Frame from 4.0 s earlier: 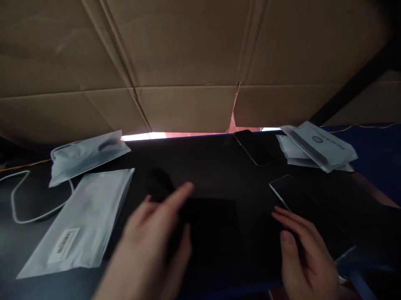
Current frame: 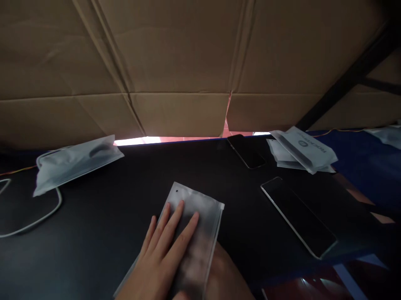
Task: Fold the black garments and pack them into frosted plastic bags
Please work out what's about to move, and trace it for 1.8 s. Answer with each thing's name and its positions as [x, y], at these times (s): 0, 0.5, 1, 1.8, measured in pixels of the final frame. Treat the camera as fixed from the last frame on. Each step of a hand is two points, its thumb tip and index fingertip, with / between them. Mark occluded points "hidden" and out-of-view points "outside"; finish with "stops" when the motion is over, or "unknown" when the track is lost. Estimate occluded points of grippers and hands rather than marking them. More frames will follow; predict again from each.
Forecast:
frosted zip bag with barcode label: [188, 242] [184, 241] [193, 241] [204, 249]
left hand: [198, 284]/[195, 221] [169, 247]/[173, 209] [180, 252]/[184, 211] [211, 204]/[212, 214]
right hand: [171, 268]/[161, 258] [208, 274]/[211, 239] [202, 270]/[187, 257] [213, 256]/[203, 264]

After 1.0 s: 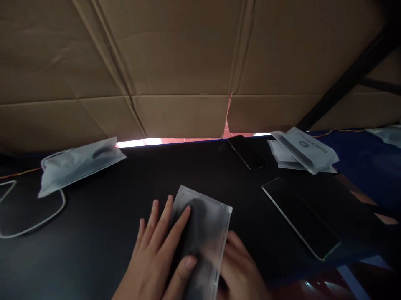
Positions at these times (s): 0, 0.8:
frosted zip bag with barcode label: [194, 242] [206, 249]
left hand: [182, 252]/[186, 211] [212, 204]/[213, 214]
right hand: [204, 271]/[188, 258] [215, 257]/[205, 265]

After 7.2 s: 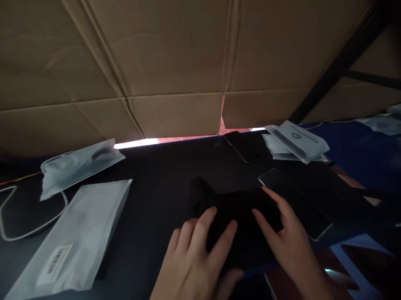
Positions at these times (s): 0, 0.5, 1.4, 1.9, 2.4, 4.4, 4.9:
black garment: [235, 225] [216, 229] [211, 229] [206, 230] [202, 219] [192, 227] [184, 226]
left hand: [228, 259]/[228, 229] [174, 246]/[182, 227] [179, 218]/[173, 181] [166, 212]/[161, 189] [175, 197]/[167, 175] unknown
right hand: [255, 208]/[261, 188] [252, 223]/[248, 207] [243, 198]/[241, 192] [252, 174]/[245, 166] [233, 185]/[229, 172] [232, 239]/[220, 216] [237, 227]/[230, 207]

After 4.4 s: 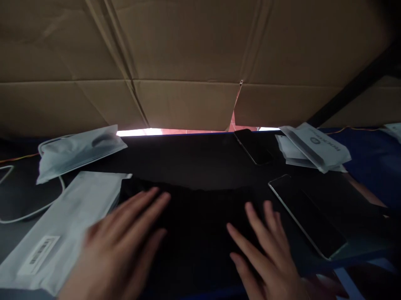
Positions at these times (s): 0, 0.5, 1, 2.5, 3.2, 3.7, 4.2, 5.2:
black garment: [197, 233] [189, 232] [206, 231] [233, 231] [232, 216] [232, 216] [232, 216] [203, 243]
frosted zip bag with barcode label: [66, 227] [66, 227] [66, 227] [66, 227] [135, 227] [164, 227] [169, 221] [163, 208]
right hand: [238, 247]/[227, 221] [244, 235]/[239, 213] [244, 233]/[239, 214] [266, 229]/[257, 216] [261, 236]/[253, 222] [181, 267]/[167, 266] [215, 264]/[203, 252] [190, 277]/[186, 239]

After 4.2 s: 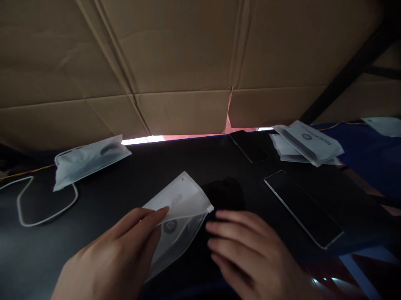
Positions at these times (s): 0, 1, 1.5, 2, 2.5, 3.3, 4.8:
black garment: [222, 203] [200, 232] [206, 220] [205, 223] [208, 225] [198, 232] [194, 243]
frosted zip bag with barcode label: [172, 221] [166, 208] [161, 211] [163, 220] [162, 222] [166, 217] [174, 233]
left hand: [150, 229]/[163, 213] [175, 221]/[187, 207] [182, 217]/[191, 204] [180, 239]/[188, 205] [183, 253]/[185, 208] [172, 237]/[183, 214] [183, 240]/[189, 202]
right hand: [212, 251]/[201, 240] [191, 265]/[186, 230] [183, 256]/[176, 248] [186, 251]/[176, 240] [165, 270]/[160, 268] [180, 267]/[173, 234] [190, 278]/[187, 248]

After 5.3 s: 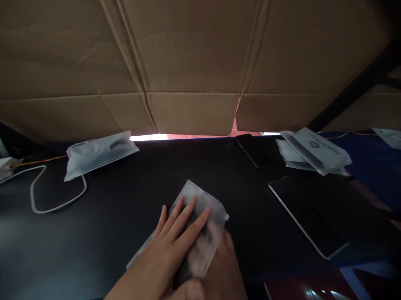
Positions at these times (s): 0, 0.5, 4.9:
black garment: [188, 250] hidden [183, 222]
frosted zip bag with barcode label: [188, 233] [190, 234] [181, 222]
left hand: [208, 288]/[207, 213] [201, 255]/[204, 207] [158, 262]/[193, 253]

